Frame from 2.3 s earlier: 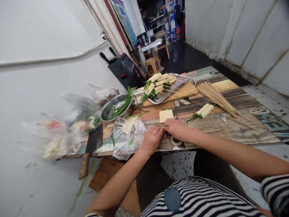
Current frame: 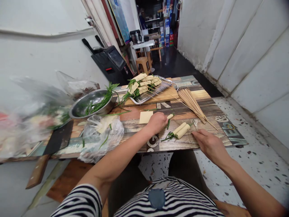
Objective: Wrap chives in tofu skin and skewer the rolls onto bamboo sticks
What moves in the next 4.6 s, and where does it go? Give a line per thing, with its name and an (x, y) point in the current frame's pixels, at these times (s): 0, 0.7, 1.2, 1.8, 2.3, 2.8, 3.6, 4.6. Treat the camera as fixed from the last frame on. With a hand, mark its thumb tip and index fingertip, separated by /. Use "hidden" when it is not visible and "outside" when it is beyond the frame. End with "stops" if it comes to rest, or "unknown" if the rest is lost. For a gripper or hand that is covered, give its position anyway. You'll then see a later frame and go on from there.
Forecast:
bamboo skewer with tofu chive rolls: (181, 130) (178, 127) (178, 127) (174, 123) (184, 113) (180, 115) stops
tofu skin roll with chives: (169, 117) (169, 117) (169, 116) (170, 118) (180, 110) (176, 113) stops
tofu skin sheet: (146, 117) (146, 117) (146, 117) (146, 117) (146, 117) (146, 117) (141, 109) (140, 133)
left hand: (169, 119)/(164, 122) (168, 119)/(165, 123) (169, 118)/(166, 122) (171, 120)/(168, 124) (180, 119)/(177, 114) (153, 128)/(152, 130) (114, 156)/(117, 150) (83, 155)/(89, 148)
right hand: (196, 136)/(193, 139) (191, 131)/(188, 133) (191, 130)/(188, 133) (184, 126)/(183, 129) (192, 120)/(190, 120) (161, 122)/(161, 120) (142, 113)/(143, 114) (101, 104)/(103, 103)

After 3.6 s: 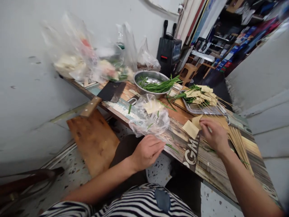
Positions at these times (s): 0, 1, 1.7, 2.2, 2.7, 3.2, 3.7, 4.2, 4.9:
tofu skin sheet: (197, 122) (180, 141) stops
bunch of green chives: hidden hidden (154, 61) (154, 65) (169, 20) (178, 58) (189, 99) (195, 113) (201, 128)
left hand: (164, 149)/(169, 146) (150, 132)/(156, 128) (145, 72)/(147, 69) (151, 65)/(152, 68) unknown
right hand: (200, 127)/(197, 127) (156, 87)/(156, 87) (154, 66)/(159, 69) (152, 68)/(159, 71) (165, 25)/(170, 34) (172, 56)/(179, 64) (204, 95)/(200, 97) (211, 115)/(207, 113) (212, 126)/(211, 127)

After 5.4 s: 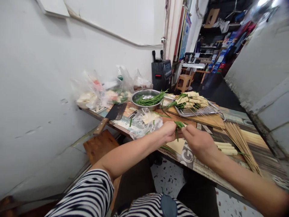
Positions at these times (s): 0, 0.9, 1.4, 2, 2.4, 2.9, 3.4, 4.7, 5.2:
bunch of green chives: (179, 126) (181, 144) (184, 135) (178, 143) (175, 145) (175, 145) hidden hidden (166, 148)
left hand: (184, 123)/(185, 123) (187, 148)/(193, 148) (184, 138)/(186, 141) (177, 143)/(179, 142) (174, 143)/(173, 148) (173, 146)/(174, 149) (174, 146)/(174, 148) (176, 145)/(177, 147) (166, 143)/(169, 143)
right hand: (187, 133)/(183, 136) (183, 144)/(179, 139) (185, 134)/(185, 135) (180, 146)/(180, 146) (179, 149)/(177, 150) (177, 152)/(178, 153) (180, 147)/(180, 150) (180, 152)/(176, 148) (177, 150)/(177, 151)

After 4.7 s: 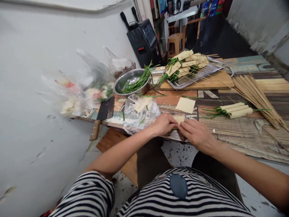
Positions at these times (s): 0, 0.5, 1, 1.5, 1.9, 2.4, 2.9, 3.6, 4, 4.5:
left hand: (177, 125)/(179, 127) (165, 126)/(169, 125) (169, 126)/(171, 124) (173, 129)/(173, 128) (174, 126)/(173, 130) (172, 126)/(174, 127) (171, 126)/(173, 126) (173, 128)/(172, 128) (172, 124)/(174, 124) (168, 120)/(171, 122)
right hand: (182, 132)/(178, 129) (179, 130)/(180, 130) (178, 130)/(181, 132) (180, 128)/(183, 131) (181, 127)/(180, 129) (181, 124)/(180, 126) (182, 122)/(181, 126) (182, 127)/(181, 127) (181, 121)/(181, 125) (180, 118)/(180, 120)

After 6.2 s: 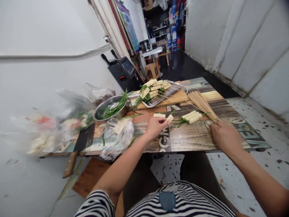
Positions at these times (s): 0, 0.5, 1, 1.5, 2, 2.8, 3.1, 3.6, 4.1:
bamboo skewer with tofu chive rolls: (191, 118) (197, 124) (197, 125) (197, 124) (193, 120) (192, 117) stops
tofu skin roll with chives: (189, 115) (194, 121) (194, 122) (194, 121) (190, 117) stops
tofu skin sheet: (168, 119) (186, 112) (188, 112) stops
bamboo skewer: hidden hidden hidden hidden hidden hidden (222, 96) (219, 136) (217, 138)
left hand: (167, 120)/(167, 125) (186, 113)/(183, 115) (188, 113)/(182, 116) (188, 113)/(183, 117) (188, 113)/(184, 117) (191, 124)/(187, 116) (190, 124)/(187, 118) stops
right hand: (214, 129)/(213, 132) (223, 139)/(218, 139) (222, 139)/(218, 141) (223, 139)/(220, 142) (214, 131)/(212, 136) (204, 108)/(206, 111) (222, 99)/(214, 96) (238, 158)/(227, 146) (240, 162)/(230, 150)

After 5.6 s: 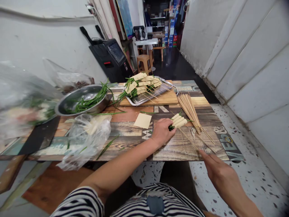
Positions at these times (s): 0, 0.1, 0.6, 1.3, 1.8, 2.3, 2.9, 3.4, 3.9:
bamboo skewer with tofu chive rolls: (179, 121) (179, 121) (179, 120) (178, 123) (179, 118) (194, 93) (186, 89) stops
tofu skin roll with chives: (177, 119) (177, 119) (177, 118) (176, 121) (178, 117) (193, 91) (181, 89) (181, 89) hidden
tofu skin sheet: (175, 117) (175, 116) (175, 116) (174, 119) (175, 115) (191, 90) (180, 87) (180, 87) hidden
bamboo skewer: (190, 140) (190, 140) (188, 136) (190, 136) (192, 131) (203, 101) hidden hidden hidden
tofu skin sheet: (143, 121) (143, 121) (143, 121) (143, 121) (143, 121) (143, 121) (143, 121) (132, 120) (76, 149)
left hand: (174, 128)/(174, 126) (174, 128)/(174, 126) (174, 127)/(174, 126) (166, 135)/(168, 125) (141, 142)/(145, 135) (142, 143)/(146, 140) (144, 143)/(147, 142) (124, 164)/(128, 157) (70, 175)/(65, 166)
right hand: (208, 161)/(200, 151) (207, 159)/(199, 149) (202, 151)/(195, 143) (197, 142)/(201, 146) (201, 140)/(205, 145) (203, 105)/(206, 112) (185, 97)/(188, 101) (140, 124)/(144, 125) (106, 117)/(110, 115)

